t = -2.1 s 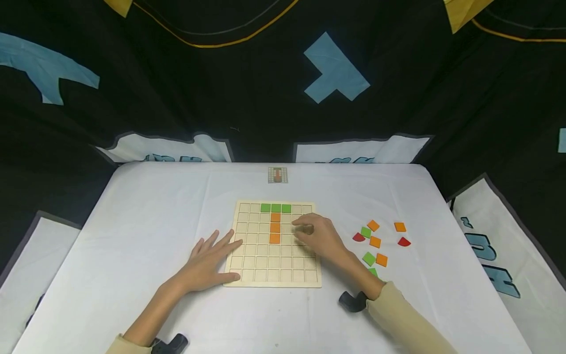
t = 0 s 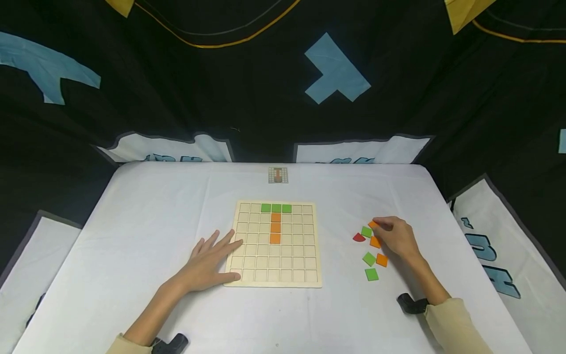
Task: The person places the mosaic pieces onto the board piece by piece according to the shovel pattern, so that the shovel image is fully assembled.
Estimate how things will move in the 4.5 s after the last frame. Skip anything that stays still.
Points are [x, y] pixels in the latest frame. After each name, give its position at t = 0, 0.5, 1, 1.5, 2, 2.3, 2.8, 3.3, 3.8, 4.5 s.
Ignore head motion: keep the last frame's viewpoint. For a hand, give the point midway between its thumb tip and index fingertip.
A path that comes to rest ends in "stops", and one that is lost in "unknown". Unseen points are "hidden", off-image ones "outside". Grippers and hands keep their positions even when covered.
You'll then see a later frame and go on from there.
orange square tile: [373, 225] [373, 224] [333, 225] [289, 244] [279, 251] stops
right hand: [368, 223] [368, 223] [326, 225] [284, 243] [274, 248] [271, 249] [268, 249] [276, 245] [319, 225] [384, 217]

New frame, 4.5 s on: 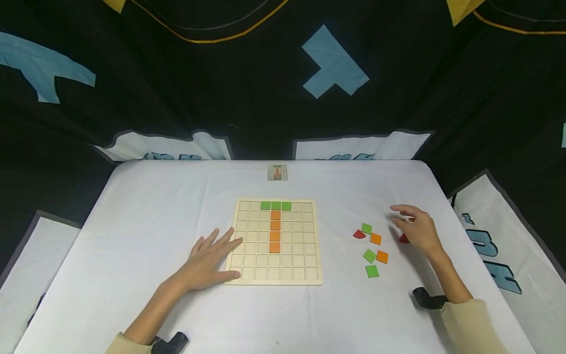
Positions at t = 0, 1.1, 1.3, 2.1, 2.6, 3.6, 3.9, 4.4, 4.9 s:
orange square tile: hidden [397, 222] [386, 218] [328, 234] [302, 243] [286, 247] stops
right hand: [384, 213] [390, 221] [380, 218] [322, 234] [297, 243] [280, 247] [284, 245] [334, 233] [365, 237]

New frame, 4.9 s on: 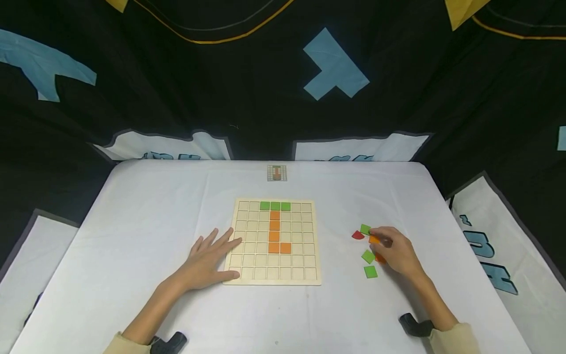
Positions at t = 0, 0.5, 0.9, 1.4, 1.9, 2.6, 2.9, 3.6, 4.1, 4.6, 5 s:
orange square tile: [374, 240] [374, 238] [362, 238] [325, 241] [290, 246] [265, 249] stops
right hand: [363, 237] [367, 238] [353, 239] [318, 240] [282, 245] [257, 248] [256, 246] [254, 247] [262, 243] [308, 233] [346, 239]

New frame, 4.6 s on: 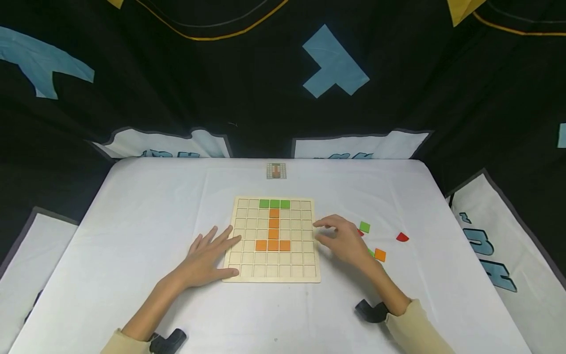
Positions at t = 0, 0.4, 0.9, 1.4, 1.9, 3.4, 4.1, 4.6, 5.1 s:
orange square tile: [380, 255] [380, 255] [380, 255] [380, 255] [356, 249] [273, 258] stops
right hand: [307, 231] [345, 237] [369, 253] [371, 254] [347, 248] [267, 257] [266, 257] [271, 255] [314, 239]

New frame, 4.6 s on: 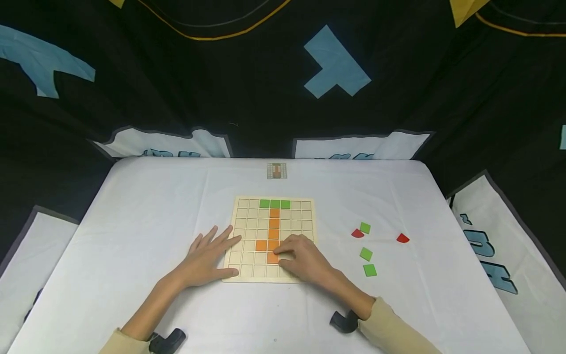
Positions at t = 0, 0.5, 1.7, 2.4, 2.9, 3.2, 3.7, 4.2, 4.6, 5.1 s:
green square tile: [364, 228] [364, 228] [365, 228] [360, 226] [331, 234] [305, 248] [288, 259] stops
right hand: [271, 256] [314, 240] [360, 228] [354, 226] [324, 234] [300, 247] [283, 258] [279, 258] [280, 258] [318, 248]

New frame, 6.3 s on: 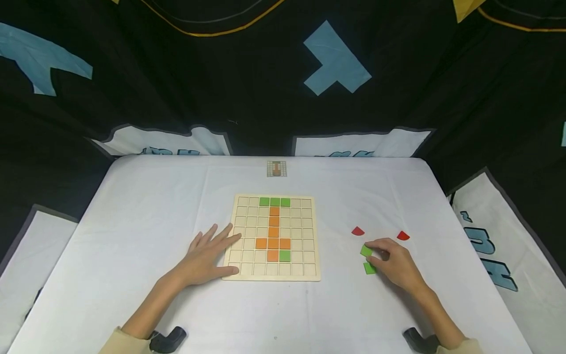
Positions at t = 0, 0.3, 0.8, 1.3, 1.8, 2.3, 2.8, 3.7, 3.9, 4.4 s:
green square tile: [366, 252] [364, 250] [329, 242] [286, 250] [265, 258] [261, 256] stops
right hand: [360, 251] [357, 249] [322, 242] [279, 248] [260, 256] [255, 255] [255, 256] [318, 249] [339, 255] [360, 264]

